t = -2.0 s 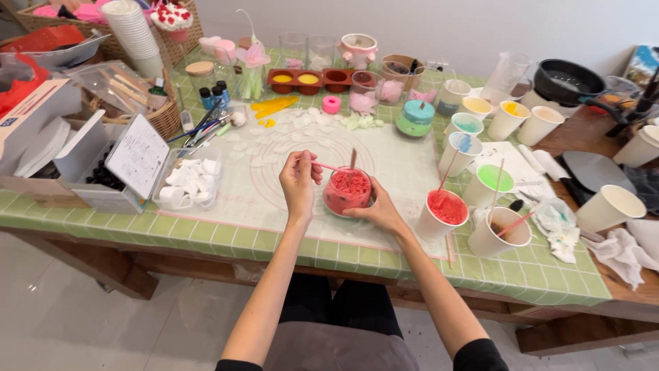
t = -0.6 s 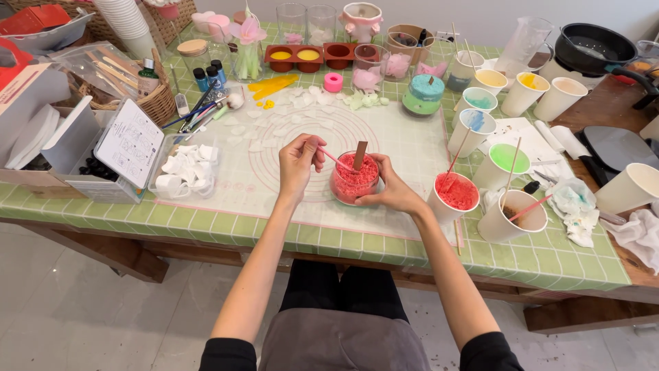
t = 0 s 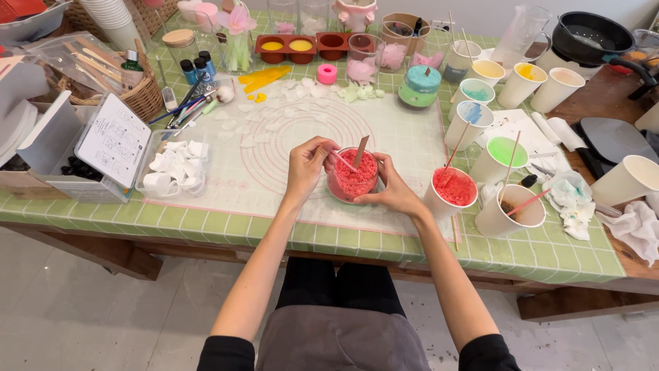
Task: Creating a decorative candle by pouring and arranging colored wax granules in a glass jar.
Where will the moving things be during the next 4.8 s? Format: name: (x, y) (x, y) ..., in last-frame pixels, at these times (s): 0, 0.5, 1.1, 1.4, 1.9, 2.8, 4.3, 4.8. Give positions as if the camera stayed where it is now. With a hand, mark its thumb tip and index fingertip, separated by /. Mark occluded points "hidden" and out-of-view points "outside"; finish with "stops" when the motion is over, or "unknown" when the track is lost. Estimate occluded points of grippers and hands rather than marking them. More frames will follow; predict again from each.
left hand: (329, 142)/(337, 148) (332, 140)/(336, 151) (335, 133)/(339, 146) (332, 129)/(336, 143) (332, 120)/(335, 134) (342, 127)/(345, 140) (339, 131)/(343, 144) (336, 133)/(343, 140)
right hand: (355, 203)/(367, 155) (356, 213)/(377, 155) (351, 210)/(380, 155) (343, 203)/(377, 154) (361, 195)/(371, 146) (341, 195)/(371, 150) (347, 201)/(376, 155) (346, 200)/(378, 157)

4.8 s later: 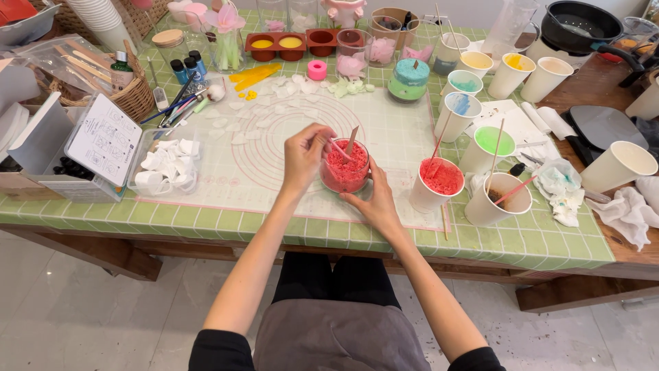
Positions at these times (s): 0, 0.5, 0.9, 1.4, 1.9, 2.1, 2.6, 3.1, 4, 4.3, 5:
glass jar of red wax granules with wooden wick: (345, 166) (346, 164) (347, 165) (346, 166) (347, 168) (347, 168) (347, 168) (348, 169) (347, 125) (346, 90) (361, 169)
long pink plastic spoon: (338, 148) (345, 157) (343, 157) (333, 152) (328, 148) (327, 149) (324, 153) (324, 152) (328, 98) (326, 27) (370, 121)
paper cup of black wax granules: (499, 199) (499, 199) (499, 199) (499, 199) (499, 199) (499, 199) (509, 202) (519, 210) (504, 197) (511, 205) (513, 214)
long pink plastic spoon with black-stained tip: (515, 190) (515, 190) (515, 190) (515, 190) (515, 190) (515, 190) (522, 191) (536, 201) (511, 182) (509, 187) (518, 194)
long wooden skewer: (496, 155) (496, 155) (496, 155) (496, 155) (496, 155) (496, 155) (509, 160) (525, 163) (505, 156) (519, 157) (521, 163)
left hand: (328, 130)/(335, 137) (340, 139)/(346, 143) (336, 134)/(339, 143) (317, 125)/(323, 137) (304, 130)/(314, 138) (315, 140)/(314, 134) (317, 160)/(306, 141) (351, 195)/(316, 159) (355, 152)/(341, 94) (333, 118)/(343, 47) (319, 198)/(380, 129)
right hand: (341, 198)/(371, 153) (341, 196)/(369, 152) (341, 195)/(369, 152) (341, 197)/(371, 153) (404, 213)/(404, 208) (511, 225)/(516, 228) (478, 211)/(550, 185) (487, 216)/(531, 193) (477, 202)/(520, 184) (483, 210)/(562, 189) (419, 182)/(331, 181)

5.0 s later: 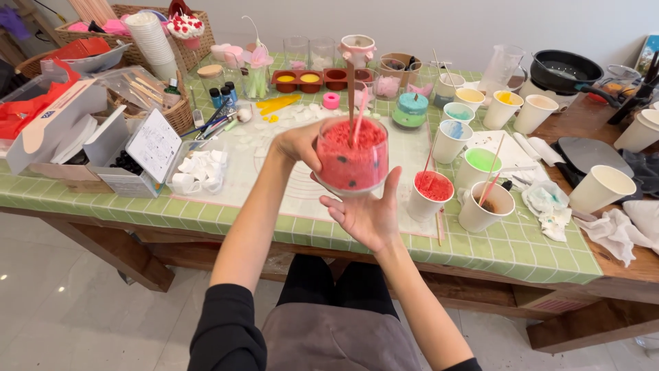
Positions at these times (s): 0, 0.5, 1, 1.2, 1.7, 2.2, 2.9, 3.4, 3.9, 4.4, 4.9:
glass jar of red wax granules with wooden wick: (352, 155) (361, 140) (362, 122) (359, 123) (357, 126) (351, 127) (350, 124) (349, 128) (356, 136) (354, 145) (354, 169)
long pink plastic spoon: (360, 115) (376, 109) (388, 97) (387, 98) (387, 103) (383, 116) (380, 118) (360, 120) (342, 123) (339, 137) (335, 156)
left hand: (316, 172)/(370, 125) (332, 160)/(355, 112) (357, 160)/(334, 99) (364, 163)/(331, 101) (361, 162)/(331, 105) (337, 164)/(335, 100) (359, 160)/(319, 114) (350, 161)/(336, 103) (347, 167)/(334, 117) (369, 173)/(328, 124) (361, 194)/(343, 148)
right hand: (400, 166)/(328, 166) (397, 154)/(349, 139) (378, 145)/(356, 120) (372, 146)/(353, 126) (397, 136)/(355, 117) (377, 145)/(359, 126) (381, 139)/(363, 119) (385, 144)/(361, 129) (378, 152)/(363, 135) (372, 162)/(358, 146) (392, 218)/(394, 205)

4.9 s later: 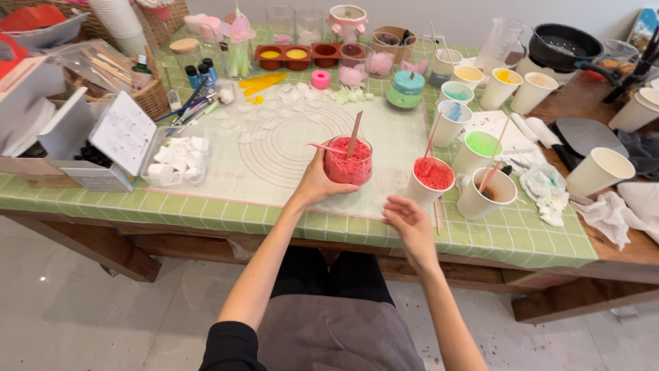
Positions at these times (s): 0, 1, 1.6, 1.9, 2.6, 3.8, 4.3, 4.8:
long pink plastic spoon: (327, 148) (331, 156) (331, 159) (334, 163) (333, 159) (323, 145) stops
paper cup of black wax granules: (487, 194) (489, 188) (502, 185) (492, 186) (486, 187) (491, 190) (425, 210) (387, 204)
long pink plastic spoon with black-stained tip: (490, 176) (492, 171) (522, 180) (515, 184) (508, 185) (514, 188) (432, 200) (372, 199)
long wooden skewer: (496, 147) (495, 146) (512, 141) (500, 144) (492, 143) (498, 146) (410, 197) (360, 184)
left hand: (357, 189)/(335, 138) (352, 200)/(340, 146) (359, 200)/(333, 147) (366, 196)/(333, 156) (370, 184)/(330, 152) (360, 185)/(327, 147) (320, 186)/(307, 168) (363, 176)/(366, 180)
right hand: (389, 213)/(390, 198) (462, 206)/(505, 178) (477, 198)/(515, 176) (469, 199)/(504, 177) (464, 202)/(495, 179) (468, 205)/(501, 180) (416, 236)/(428, 197) (384, 230)/(390, 185)

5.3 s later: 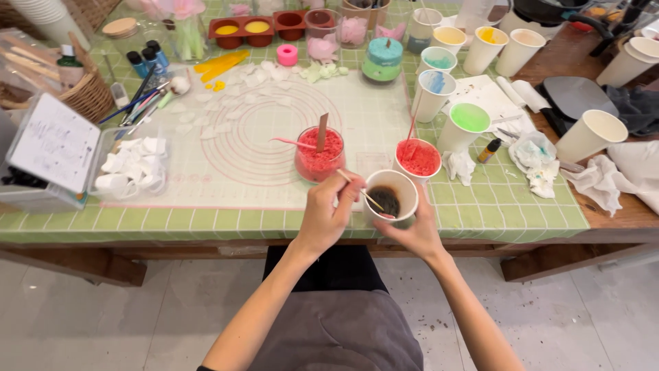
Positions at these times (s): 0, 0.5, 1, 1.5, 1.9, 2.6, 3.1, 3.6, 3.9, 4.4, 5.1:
paper cup of black wax granules: (390, 200) (515, 180) (524, 186) (505, 185) stops
long pink plastic spoon with black-stained tip: (378, 211) (470, 186) (496, 174) (523, 162) (503, 185) (476, 192) (472, 207) (469, 210) (472, 208) (478, 200) (477, 211)
long wooden skewer: (360, 191) (497, 139) (505, 125) (511, 129) (518, 179) (535, 176) (534, 176) (540, 174) (545, 170) (547, 160) (551, 172)
left hand: (356, 181)/(360, 185) (477, 184)/(460, 168) (534, 179)/(524, 163) (534, 166)/(526, 165) (509, 176)/(498, 175) (485, 195)/(474, 194) (475, 207)/(466, 209) (465, 207)/(463, 209) (465, 205)/(465, 208) (468, 196)/(467, 201) (483, 209)/(478, 210)
right hand: (377, 221)/(395, 179) (478, 197)/(520, 175) (473, 202)/(518, 180) (543, 146)/(527, 137) (528, 152)/(505, 157) (521, 170)/(507, 184) (523, 171)/(507, 185) (529, 170)/(512, 184) (534, 168)/(515, 181) (547, 153)/(521, 171) (543, 169)/(522, 183)

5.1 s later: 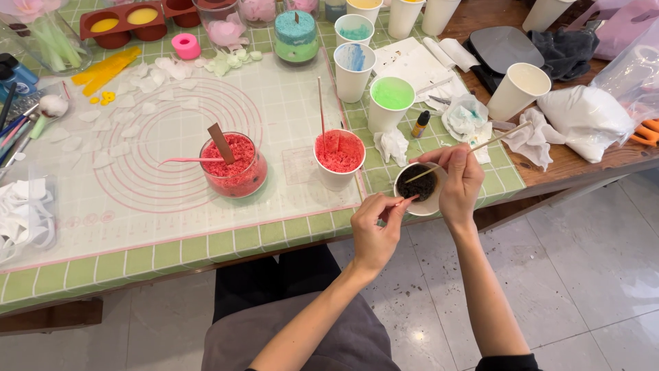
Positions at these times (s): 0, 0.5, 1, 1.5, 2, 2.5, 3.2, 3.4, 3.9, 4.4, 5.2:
long pink plastic spoon with black-stained tip: (402, 203) (410, 210) (404, 189) (396, 176) (396, 169) (249, 149) (193, 159) (194, 162) (195, 162) (194, 164) (199, 167)
long wooden skewer: (468, 151) (470, 144) (469, 132) (485, 131) (507, 131) (495, 121) (320, 134) (315, 135) stops
left hand: (407, 201)/(402, 201) (406, 212)/(402, 213) (394, 189)/(395, 194) (383, 174)/(386, 180) (381, 163)/(385, 171) (211, 153)/(222, 161) (155, 153)/(166, 161) (159, 155)/(169, 160) (163, 156)/(170, 160) (162, 158)/(171, 162) (169, 158)/(178, 160)
right hand: (460, 149)/(444, 165) (464, 141)/(443, 159) (466, 126)/(443, 144) (493, 122)/(462, 134) (517, 118)/(484, 131) (512, 112)/(477, 123) (321, 127)/(306, 130) (315, 128)/(302, 130) stops

